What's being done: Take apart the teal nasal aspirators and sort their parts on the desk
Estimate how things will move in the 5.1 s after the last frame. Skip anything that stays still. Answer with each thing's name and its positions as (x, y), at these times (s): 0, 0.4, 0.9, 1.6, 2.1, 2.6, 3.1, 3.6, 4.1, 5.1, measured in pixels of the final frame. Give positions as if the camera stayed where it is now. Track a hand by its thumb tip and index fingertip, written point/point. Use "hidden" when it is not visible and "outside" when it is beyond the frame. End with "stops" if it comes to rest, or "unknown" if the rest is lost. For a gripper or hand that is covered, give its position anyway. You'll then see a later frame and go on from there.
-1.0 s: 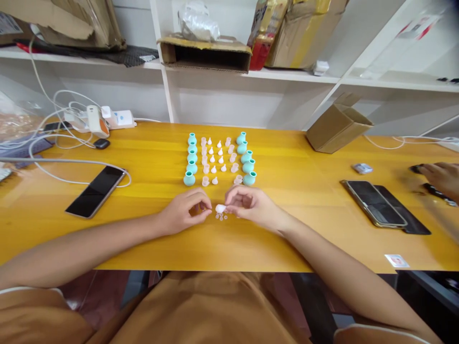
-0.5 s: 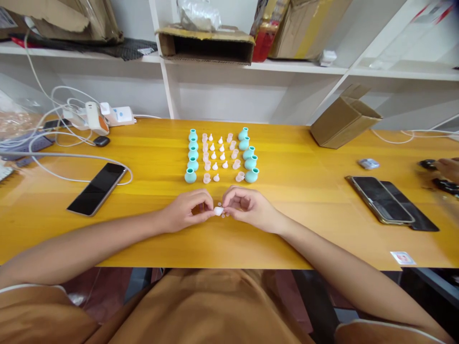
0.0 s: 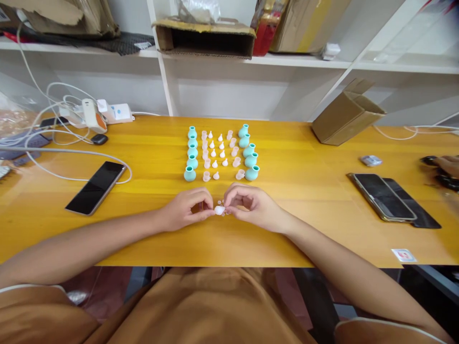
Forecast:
white cone nozzle tip: (219, 210) (237, 202) (250, 197) (254, 198) stops
clear plastic aspirator chamber: (207, 176) (207, 176) (207, 176) (207, 176) (207, 176) (203, 181) (200, 186) (204, 193) (217, 192) (216, 205)
left hand: (214, 212)/(212, 211) (208, 204)/(209, 204) (205, 206)/(207, 205) (204, 202)/(204, 203) (204, 200)/(206, 200) (203, 199)/(205, 200) (191, 186)/(190, 185) (193, 187)/(192, 187) (203, 195)/(202, 192) (211, 206)/(211, 204)
right hand: (225, 211)/(226, 210) (241, 201)/(242, 202) (261, 197)/(260, 198) (236, 176)/(234, 177) (213, 178)/(205, 177) (216, 186)/(206, 184) (204, 196)/(198, 189) (208, 195)/(201, 193) (214, 198)/(218, 192) (213, 213)/(214, 203)

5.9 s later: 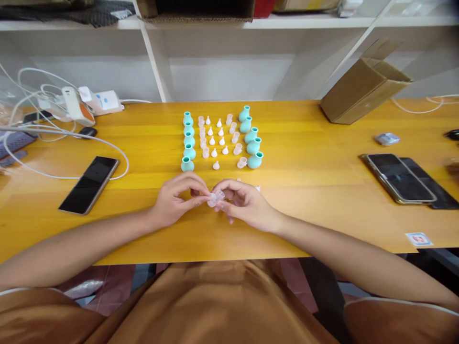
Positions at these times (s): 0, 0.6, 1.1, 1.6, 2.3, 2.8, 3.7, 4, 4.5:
white cone nozzle tip: (258, 187) (258, 187) (258, 187) (258, 187) (258, 187) (258, 187) (258, 187) (258, 187) (253, 197)
left hand: (211, 199)/(210, 197) (211, 200)/(209, 198) (211, 201)/(210, 199) (211, 200)/(210, 196) (209, 199)/(211, 196) (214, 210)/(212, 186) (211, 203)/(213, 200) stops
right hand: (215, 209)/(214, 198) (215, 207)/(213, 197) (215, 208)/(213, 197) (215, 208)/(213, 197) (215, 206)/(213, 196) (215, 204)/(213, 196) (272, 187)/(264, 191) (265, 187)/(265, 193) (258, 196)/(261, 198)

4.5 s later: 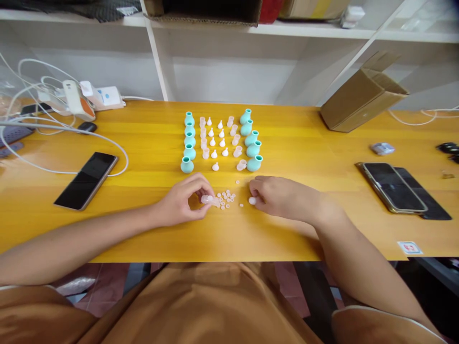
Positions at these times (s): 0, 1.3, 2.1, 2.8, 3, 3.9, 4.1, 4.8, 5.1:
white cone nozzle tip: (252, 201) (221, 200) (224, 197) (224, 200) (225, 200) (224, 200) (222, 202) (222, 205) (226, 204)
left hand: (209, 202)/(213, 200) (208, 203)/(212, 197) (212, 203)/(207, 198) (212, 207)/(210, 202) (213, 208)/(209, 202) (213, 211)/(207, 205) (211, 212)/(208, 207) (212, 213)/(210, 209) (214, 211)/(215, 203)
right hand: (256, 199)/(258, 201) (228, 207)/(220, 206) (223, 208)/(225, 197) (224, 210)/(225, 200) (224, 210)/(225, 201) (217, 213)/(223, 201) (217, 214)/(223, 203) (222, 215)/(225, 205) (224, 214)/(226, 205)

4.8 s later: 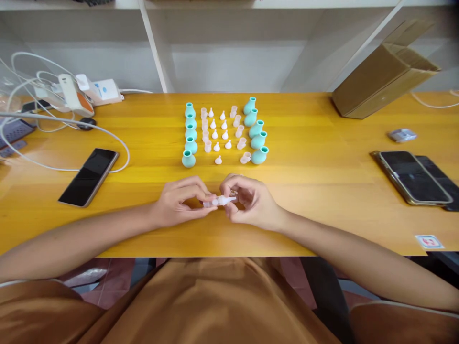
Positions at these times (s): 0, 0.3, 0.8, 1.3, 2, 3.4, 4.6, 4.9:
white cone nozzle tip: (224, 201) (226, 199) (242, 172) (244, 168) (239, 178) (243, 186) stops
clear plastic aspirator chamber: (211, 202) (211, 199) (228, 172) (230, 167) (224, 178) (228, 184) (229, 187) (229, 189)
teal aspirator bulb: (189, 160) (189, 160) (189, 160) (187, 160) (200, 181) (207, 185) (207, 189) (208, 191)
left hand: (214, 208)/(212, 204) (216, 205)/(217, 197) (186, 163)/(177, 149) (191, 165)/(185, 156) (200, 189)/(206, 173) (207, 194)/(208, 179) (211, 205)/(209, 184) (209, 204)/(210, 185)
right hand: (225, 210)/(228, 200) (227, 209)/(229, 199) (241, 177)/(247, 171) (245, 172)/(249, 167) (233, 186)/(243, 176) (225, 197)/(229, 184) (224, 200)/(230, 186) (223, 203)/(229, 188)

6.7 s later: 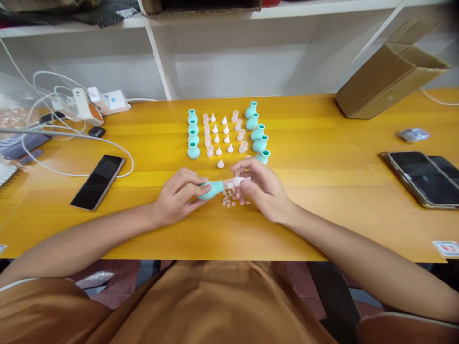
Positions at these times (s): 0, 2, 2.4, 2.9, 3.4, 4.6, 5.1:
white cone nozzle tip: (240, 181) (281, 91) stops
clear plastic aspirator chamber: (228, 183) (277, 100) stops
teal aspirator bulb: (211, 189) (271, 110) stops
white cone nozzle tip: (220, 164) (220, 164) (220, 164) (223, 166) (232, 168) (216, 181) (211, 180)
left hand: (209, 196)/(207, 193) (208, 194)/(212, 196) (208, 194)/(213, 196) (212, 201)/(226, 198) (214, 199)/(222, 193) (212, 191)/(206, 186) (210, 188)/(204, 185)
right hand: (238, 185)/(236, 182) (321, 33)/(304, 72) (231, 172)/(220, 166) (231, 172)/(218, 168) (244, 166)/(230, 168) (235, 180)/(221, 178) (235, 188)/(216, 177)

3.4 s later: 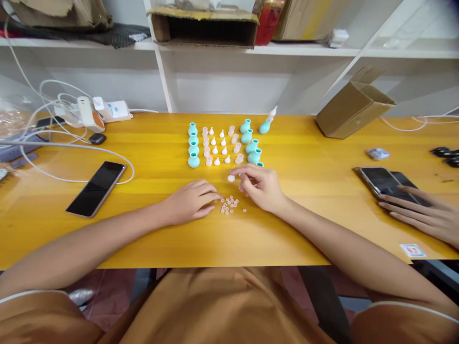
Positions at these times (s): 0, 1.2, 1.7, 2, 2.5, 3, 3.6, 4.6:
white cone nozzle tip: (231, 178) (217, 189) (212, 188) (210, 186) (208, 186) (209, 193) (209, 195) (212, 196)
left hand: (214, 206)/(221, 200) (213, 198)/(208, 194) (211, 195)/(206, 192) (211, 191)/(204, 188) (210, 191)/(203, 188) (214, 201)/(204, 191) (215, 201)/(207, 195) (215, 203)/(209, 196)
right hand: (243, 176)/(229, 178) (236, 188)/(222, 186) (235, 195)/(218, 185) (238, 200)/(217, 183) (239, 207)/(214, 182) (235, 215)/(212, 186) (229, 228)/(211, 188) (227, 213)/(209, 189)

